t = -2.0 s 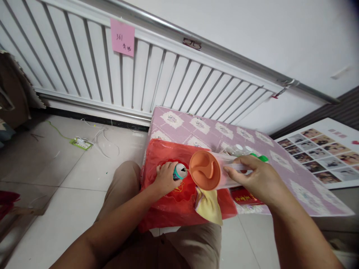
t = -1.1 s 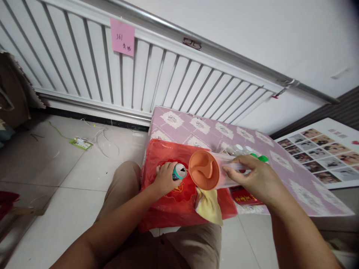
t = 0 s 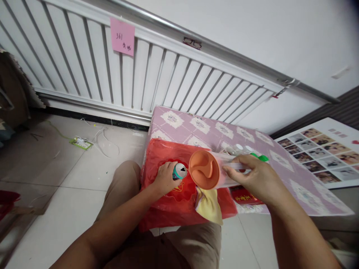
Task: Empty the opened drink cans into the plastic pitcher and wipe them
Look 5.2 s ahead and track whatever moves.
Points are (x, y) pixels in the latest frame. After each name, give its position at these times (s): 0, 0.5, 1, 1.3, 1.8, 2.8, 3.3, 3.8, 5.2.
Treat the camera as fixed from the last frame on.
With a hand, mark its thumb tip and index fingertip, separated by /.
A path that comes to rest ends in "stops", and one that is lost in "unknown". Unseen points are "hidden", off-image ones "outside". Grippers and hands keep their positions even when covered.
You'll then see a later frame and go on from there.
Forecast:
clear plastic pitcher with orange lid: (213, 170) (213, 170) (212, 170) (212, 170) (212, 170) (211, 170) (211, 171) (211, 171) (227, 159)
right hand: (225, 166)/(231, 169) (224, 165)/(231, 168) (224, 165)/(231, 169) (224, 165)/(230, 168) (223, 165)/(230, 169) (222, 166)/(230, 170) (222, 166)/(228, 170) (222, 166)/(228, 170) (260, 155)/(254, 163)

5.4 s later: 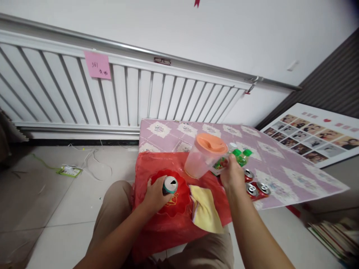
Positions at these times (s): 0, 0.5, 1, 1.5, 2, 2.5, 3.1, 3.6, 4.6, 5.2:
yellow cloth: (205, 209) (205, 209) (201, 207) (212, 205) (183, 185) (179, 180) (176, 186) (176, 196) (177, 202) (177, 202)
right hand: (231, 152)/(227, 158) (218, 159)/(211, 160) (201, 200)/(205, 189) (218, 207)/(218, 196) (188, 188)/(182, 175) (177, 186)/(171, 184) (182, 188)/(174, 182) (181, 194)/(175, 182) stops

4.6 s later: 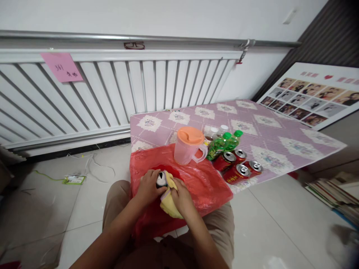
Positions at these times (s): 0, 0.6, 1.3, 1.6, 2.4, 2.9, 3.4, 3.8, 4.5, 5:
green drink can: (161, 181) (161, 180) (161, 180) (161, 179) (161, 179) (161, 179) (167, 180) (171, 178) (164, 177) (185, 187)
yellow cloth: (170, 197) (170, 197) (170, 197) (169, 196) (168, 197) (174, 208) (176, 199) (177, 208) (193, 193) (199, 197)
left hand: (163, 187)/(160, 170) (161, 186)/(159, 167) (159, 186)/(163, 168) (163, 184)/(160, 166) (159, 185)/(161, 167) (161, 185)/(162, 169) (166, 187)/(166, 166) (172, 185)/(170, 163) (165, 184)/(160, 162) (184, 196)/(182, 169)
right hand: (174, 188)/(168, 177) (174, 189)/(169, 177) (174, 188)/(169, 177) (174, 189)/(169, 177) (173, 190)/(167, 178) (179, 198)/(171, 186) (181, 192)/(176, 180) (178, 190)/(172, 183) (195, 195)/(191, 184) (188, 202)/(188, 178)

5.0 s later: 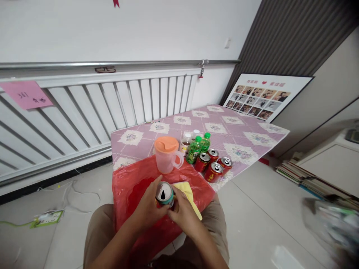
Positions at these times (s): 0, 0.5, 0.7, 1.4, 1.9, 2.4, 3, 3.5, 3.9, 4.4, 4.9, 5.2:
green drink can: (164, 194) (178, 193) (182, 192) (198, 176) (197, 175) (191, 174) stops
yellow cloth: (188, 197) (188, 197) (188, 197) (188, 197) (188, 197) (188, 197) (178, 199) (178, 200) (199, 198) (176, 195) (162, 202) (162, 202)
left hand: (165, 204)/(161, 177) (177, 203)/(173, 175) (181, 201)/(175, 173) (149, 217)/(147, 194) (142, 221)/(138, 198) (142, 216)/(139, 195) (136, 236)/(129, 205) (129, 215)/(118, 195) (132, 232)/(122, 203) (128, 234)/(122, 205) (136, 177)/(126, 156) (137, 167)/(129, 143)
right hand: (171, 209)/(168, 184) (178, 204)/(180, 181) (180, 200)/(182, 183) (193, 178)/(202, 170) (194, 178)/(205, 171) (192, 183)/(194, 174) (176, 198)/(175, 187) (180, 198)/(177, 185) (202, 193)/(199, 179) (181, 197)/(176, 183) (172, 173)/(177, 156) (175, 161)/(180, 144)

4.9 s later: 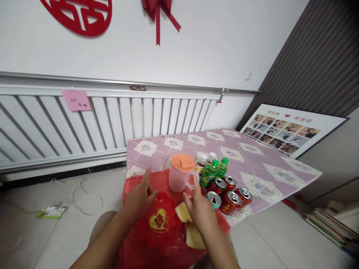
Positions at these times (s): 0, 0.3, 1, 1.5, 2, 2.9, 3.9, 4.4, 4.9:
clear plastic pitcher with orange lid: (181, 173) (181, 173) (181, 173) (181, 173) (184, 162) (161, 207) (163, 208) stops
left hand: (153, 190)/(146, 167) (156, 180)/(152, 156) (157, 189)/(155, 165) (155, 218)/(157, 198) (145, 227)/(148, 206) (153, 195)/(158, 180) (160, 200)/(157, 201) (158, 202)/(158, 205) (160, 203)/(164, 196)
right hand: (187, 194)/(193, 177) (192, 183)/(199, 166) (187, 189)/(188, 178) (193, 176)/(193, 173) (198, 162)/(195, 171) (178, 210)/(179, 223) (178, 213)/(179, 224) stops

